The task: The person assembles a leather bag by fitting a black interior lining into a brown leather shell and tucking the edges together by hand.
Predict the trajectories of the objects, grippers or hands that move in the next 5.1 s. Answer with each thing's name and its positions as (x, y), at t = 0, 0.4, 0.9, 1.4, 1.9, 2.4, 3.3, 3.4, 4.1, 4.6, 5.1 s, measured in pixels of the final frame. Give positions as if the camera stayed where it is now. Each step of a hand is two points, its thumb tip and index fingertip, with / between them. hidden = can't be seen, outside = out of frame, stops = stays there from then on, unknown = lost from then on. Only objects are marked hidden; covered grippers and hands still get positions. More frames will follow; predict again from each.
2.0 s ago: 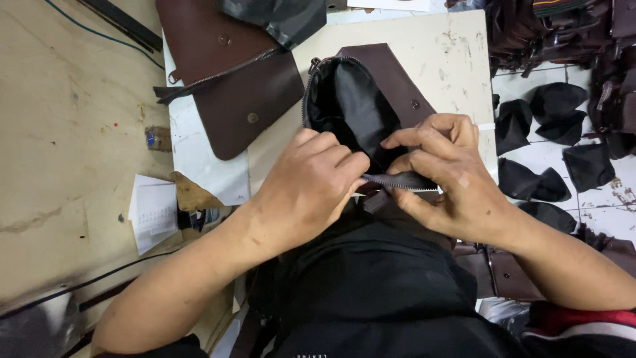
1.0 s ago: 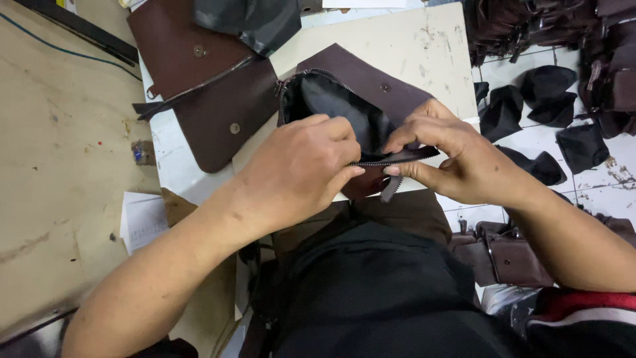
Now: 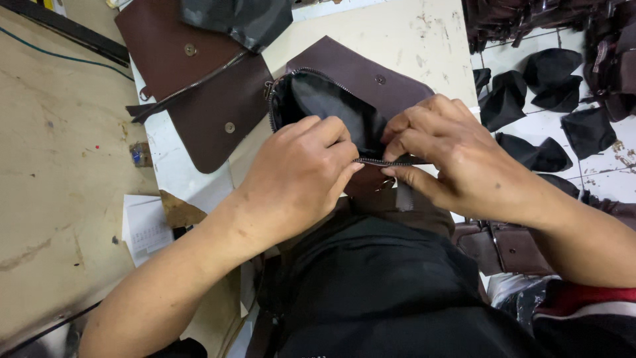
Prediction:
brown leather bag with black lining: (341, 115) (342, 116) (337, 123) (332, 126) (329, 129) (312, 137) (316, 136) (317, 136) (323, 136) stops
left hand: (356, 164)/(340, 168) (355, 170)/(343, 169) (358, 184)/(335, 187) (358, 189)/(338, 188) (346, 181)/(346, 191) (331, 196)/(350, 189) (346, 206)/(356, 214) (347, 209)/(356, 215) (346, 204)/(354, 216) stops
right hand: (388, 176)/(390, 160) (397, 183)/(394, 157) (398, 194)/(397, 176) (394, 193)/(390, 173) (399, 190)/(385, 167) (375, 182)/(359, 180) (369, 197)/(354, 189) (362, 197)/(354, 194) (378, 198)/(367, 199) (378, 198)/(378, 202) (386, 198)/(368, 199)

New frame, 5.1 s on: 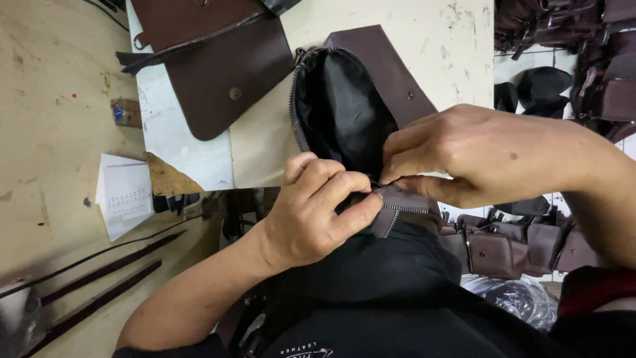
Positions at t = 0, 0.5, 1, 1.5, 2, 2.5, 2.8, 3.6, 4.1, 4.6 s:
brown leather bag with black lining: (357, 111) (360, 111) (360, 112) (358, 111) (357, 111) (360, 111) (359, 111) (360, 121) (365, 94) (375, 85)
left hand: (368, 184)/(374, 199) (374, 184)/(372, 194) (372, 189)/(373, 193) (372, 197)/(378, 195) (373, 187)/(375, 203) (383, 192)/(378, 201) (382, 186)/(377, 200) (380, 194)/(377, 212) (392, 172)/(389, 186) (383, 142)/(391, 160)
right hand: (410, 187)/(389, 186) (401, 183)/(397, 184) (407, 170)/(386, 182) (406, 173)/(395, 182) (400, 181)/(382, 179) (407, 179)/(389, 183) (409, 177)/(391, 184) (400, 194)/(402, 191) (424, 171)/(401, 177) (402, 185)/(401, 142)

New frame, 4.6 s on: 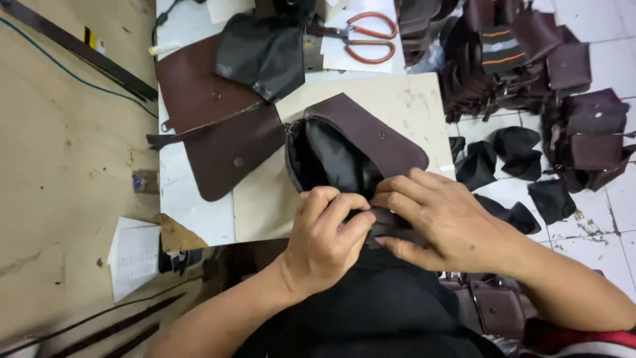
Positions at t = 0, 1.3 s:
brown leather bag with black lining: (348, 162) (358, 171)
left hand: (358, 207)/(366, 221) (362, 223)/(371, 226)
right hand: (376, 242)/(374, 205) (395, 220)/(392, 215)

